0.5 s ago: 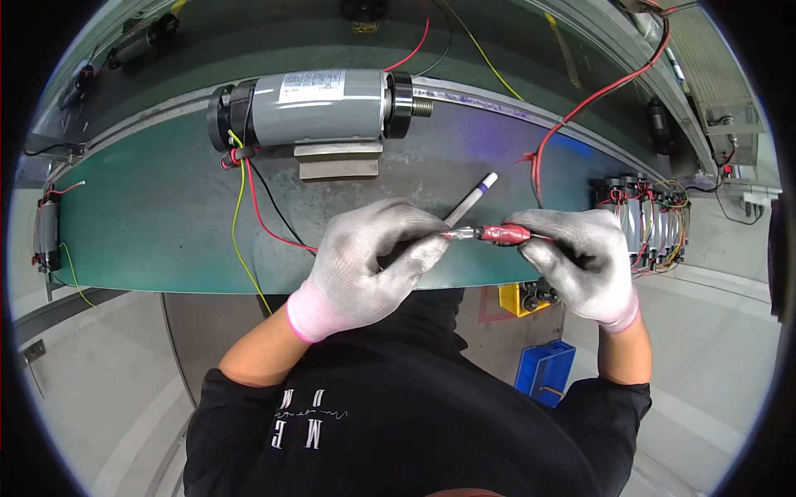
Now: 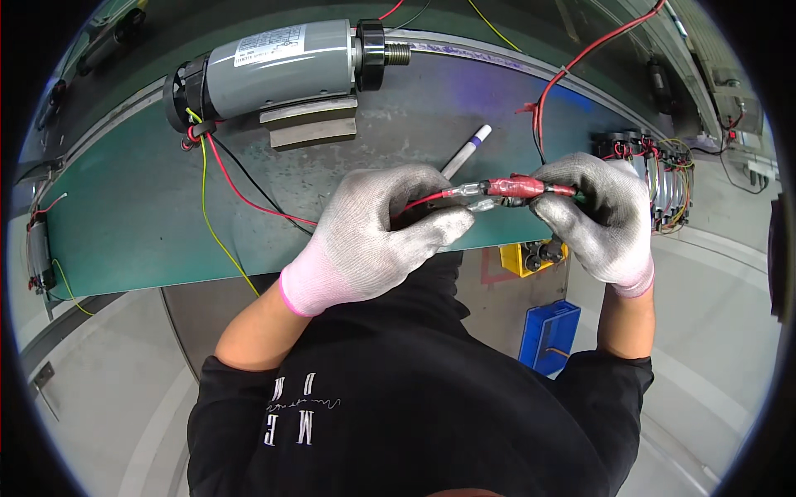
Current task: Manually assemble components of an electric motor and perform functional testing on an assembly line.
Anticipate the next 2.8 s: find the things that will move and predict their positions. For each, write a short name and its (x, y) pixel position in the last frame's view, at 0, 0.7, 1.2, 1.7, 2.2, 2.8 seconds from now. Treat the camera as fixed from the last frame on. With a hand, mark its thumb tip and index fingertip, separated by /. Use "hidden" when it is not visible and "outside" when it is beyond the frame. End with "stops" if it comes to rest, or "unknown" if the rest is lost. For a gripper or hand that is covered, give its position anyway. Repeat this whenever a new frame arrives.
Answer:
red and black test lead clips: (514, 190) (523, 191) (511, 199) (483, 170) (475, 216) (508, 207)
red and black motor wires: (298, 221) (294, 211) (292, 211) (328, 256) stops
left hand: (459, 223)/(452, 216) (459, 226)/(446, 218) (464, 230)/(449, 221) (362, 72)/(378, 18) (344, 36)/(331, 18) (332, 21)/(298, 35)
right hand: (531, 203)/(534, 187) (540, 205)/(541, 192) (532, 218)/(529, 195) (499, 188)/(500, 170) (493, 217)/(483, 186) unknown

